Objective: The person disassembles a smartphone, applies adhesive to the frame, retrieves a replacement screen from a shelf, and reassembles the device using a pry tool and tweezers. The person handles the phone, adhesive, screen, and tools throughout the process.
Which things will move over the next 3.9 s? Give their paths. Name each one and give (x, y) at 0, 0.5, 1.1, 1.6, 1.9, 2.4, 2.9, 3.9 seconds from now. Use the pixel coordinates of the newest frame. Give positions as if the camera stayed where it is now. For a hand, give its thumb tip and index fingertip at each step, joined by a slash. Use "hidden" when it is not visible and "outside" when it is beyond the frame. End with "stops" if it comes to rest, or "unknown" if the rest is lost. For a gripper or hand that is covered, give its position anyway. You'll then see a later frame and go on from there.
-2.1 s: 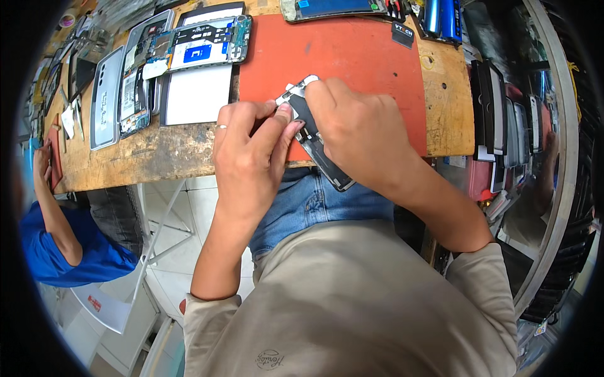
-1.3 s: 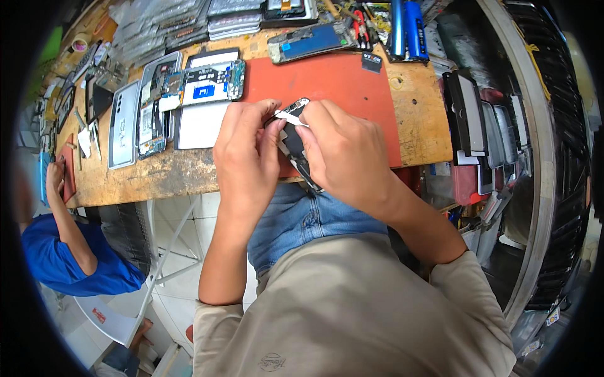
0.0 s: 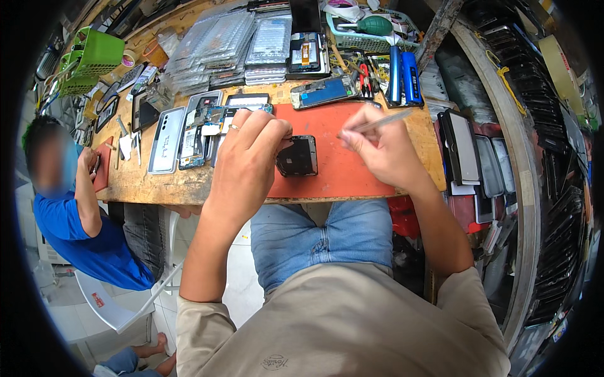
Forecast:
phone screen panel with black back: (297, 156) (298, 157) (301, 158) (307, 155) (305, 153) (303, 153) (312, 145) (315, 161)
flat metal pry tool: (376, 123) (345, 99) (338, 89) (356, 95) (358, 98) (364, 106) (366, 96) (308, 104)
left hand: (279, 141)/(283, 132) (280, 146)/(282, 134) (272, 149)/(280, 133) (279, 140)/(289, 123) (280, 136)/(290, 117) (283, 134)/(286, 122) (300, 122)/(297, 106) (154, 62)/(150, 63)
right hand: (341, 139)/(347, 134) (303, 124)/(308, 121) (299, 123)/(305, 120) (320, 127)/(325, 126) (326, 127)/(328, 126) (324, 128)/(327, 125) (336, 109)/(337, 107) (397, 171)/(395, 165)

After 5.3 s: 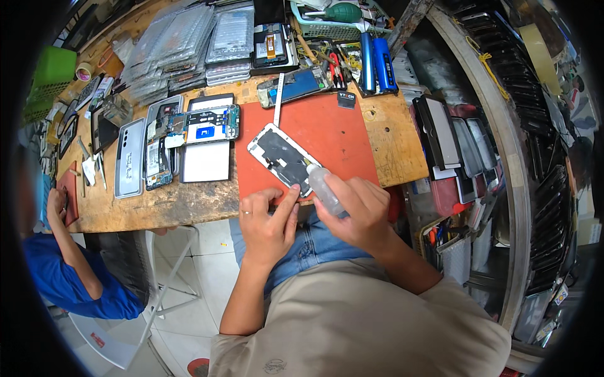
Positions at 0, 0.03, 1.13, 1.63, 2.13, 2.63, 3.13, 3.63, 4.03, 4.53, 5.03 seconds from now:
clear squeeze bottle with needle tip: (326, 188) (324, 188) (367, 189) (368, 190) (363, 191) (353, 191) (331, 207) (319, 204) (312, 198) (291, 179) (279, 177)
left hand: (294, 207)/(296, 188) (293, 207)/(296, 187) (292, 204)/(293, 187) (291, 204)/(293, 187) (283, 213)/(274, 214) (262, 206)/(258, 213) (261, 204)/(260, 209) (262, 205)/(263, 207) (264, 206)/(265, 208) (268, 207)/(268, 207) (269, 206)/(270, 207)
right hand: (322, 201)/(329, 177) (321, 198)/(327, 174) (360, 201)/(365, 178) (358, 203)/(366, 181) (357, 204)/(360, 182) (346, 204)/(351, 179) (325, 218)/(330, 193) (314, 214)/(320, 189) (314, 208)/(317, 185) (291, 193)/(296, 167) (286, 191)/(288, 166)

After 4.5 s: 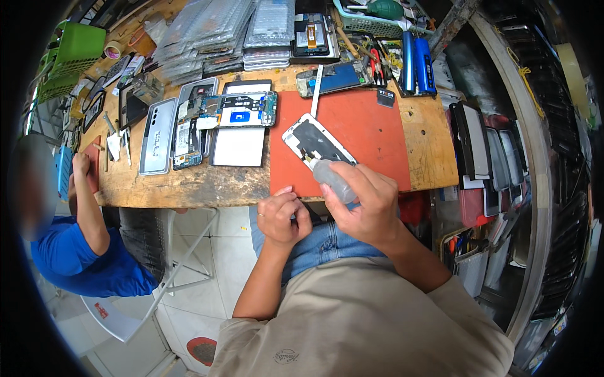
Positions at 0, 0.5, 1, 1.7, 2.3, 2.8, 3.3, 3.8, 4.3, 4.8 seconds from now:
phone screen panel with black back: (317, 145) (317, 145) (317, 145) (317, 145) (317, 145) (323, 158) (330, 141) (330, 144) stops
flat metal pry tool: (316, 90) (316, 90) (316, 90) (316, 90) (316, 90) (316, 90) (322, 108) (328, 126) (331, 139) (331, 149)
clear squeeze bottle with needle tip: (333, 180) (323, 178) (321, 169) (224, 131) (145, 89) (153, 88) stops
left hand: (296, 200)/(297, 201) (298, 200)/(299, 201) (296, 200)/(298, 201) (235, 131)/(220, 127) (164, 88)/(152, 93) (295, 115)/(293, 110) (315, 101)/(325, 96) (307, 114)/(315, 108) (310, 118)/(320, 108) (317, 127)/(322, 115)
right hand: (323, 189)/(332, 164) (318, 187)/(323, 163) (312, 176)/(319, 151) (345, 176)/(361, 138) (385, 148)/(390, 140) (334, 196)/(345, 166) (351, 111)/(346, 100) (349, 134)/(344, 127) (356, 152)/(352, 148) (348, 166)/(343, 162)

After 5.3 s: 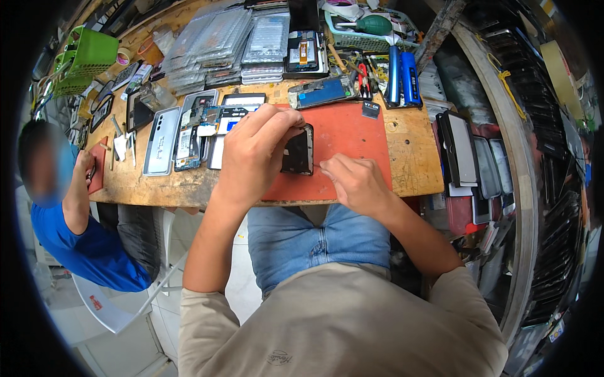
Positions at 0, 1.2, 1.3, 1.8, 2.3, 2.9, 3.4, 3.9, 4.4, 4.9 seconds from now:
phone screen panel with black back: (297, 151) (306, 164) (321, 171) (306, 167) (304, 169) (312, 170) (323, 173) stops
flat metal pry tool: (318, 167) (351, 170) (345, 172) (339, 177) (345, 171) (353, 163) (338, 168) (346, 180) (346, 183) (346, 186)
left hand: (294, 131)/(295, 119) (270, 158)/(270, 141) (296, 169)/(305, 148) (317, 185)/(327, 172) (311, 181)/(319, 172) (296, 166)/(296, 159) (316, 173)/(313, 160) (320, 169)/(314, 167) (320, 168)/(315, 160) (314, 170)/(316, 161)
right hand: (333, 176)/(329, 173) (368, 179)/(364, 172) (362, 182)/(357, 174) (355, 185)/(350, 177) (356, 188)/(350, 179) (365, 172)/(362, 164) (352, 177)/(350, 172) (360, 188)/(357, 182) (364, 193)/(362, 187) (360, 199)/(355, 188)

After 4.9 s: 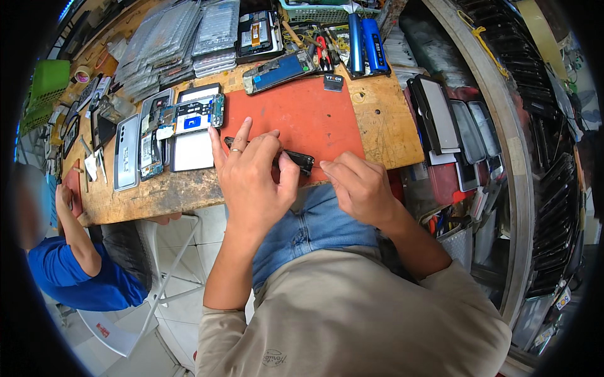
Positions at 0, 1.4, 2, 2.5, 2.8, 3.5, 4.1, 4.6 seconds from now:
phone screen panel with black back: (285, 157) (294, 129) (292, 136) (303, 135) (303, 135) (305, 134) (304, 133) (301, 132)
thin black phone bezel frame: hidden (288, 134) (287, 139) (297, 139) stops
flat metal pry tool: (317, 167) (320, 147) (320, 158) (328, 147) (325, 151) (326, 153) (318, 160) (316, 158)
left hand: (277, 156)/(278, 146) (270, 124)/(272, 127) (268, 134)/(270, 135) (276, 138)/(276, 136) stops
right hand: (333, 179)/(326, 168) (328, 157)/(325, 147) (331, 163)/(328, 154) (335, 156)/(333, 146) (332, 159)/(330, 150) (330, 160)/(330, 152) (327, 165)/(326, 161) (332, 166)/(328, 162)

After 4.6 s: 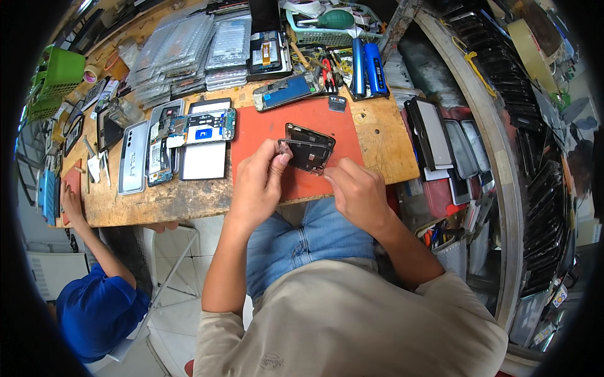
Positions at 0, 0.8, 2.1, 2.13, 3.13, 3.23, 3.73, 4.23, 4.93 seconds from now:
phone screen panel with black back: (309, 148) (305, 145) (311, 146) (314, 145) (327, 142) (327, 142) (335, 139) (321, 149) hidden
thin black phone bezel frame: (302, 154) (298, 151) (303, 150) (306, 149) (280, 153) (290, 133) (375, 96) (328, 54) hidden
flat metal pry tool: (320, 173) (324, 174) hidden hidden (355, 173) (362, 162) (411, 139) hidden hidden
left hand: (286, 154)/(285, 155) (284, 150)/(281, 154) (285, 151)/(282, 151) (287, 150)/(284, 151) (255, 165)/(265, 152) (249, 158)/(245, 142) (323, 162)/(304, 126) (314, 176)/(310, 146) (307, 153)/(322, 138)
right hand: (334, 181)/(331, 177) (337, 187)/(334, 181) (355, 137)/(353, 130) (353, 134)/(350, 129) (323, 176)/(318, 175) (328, 164)/(323, 161) (390, 127)/(391, 122) (380, 81)/(387, 68) unknown

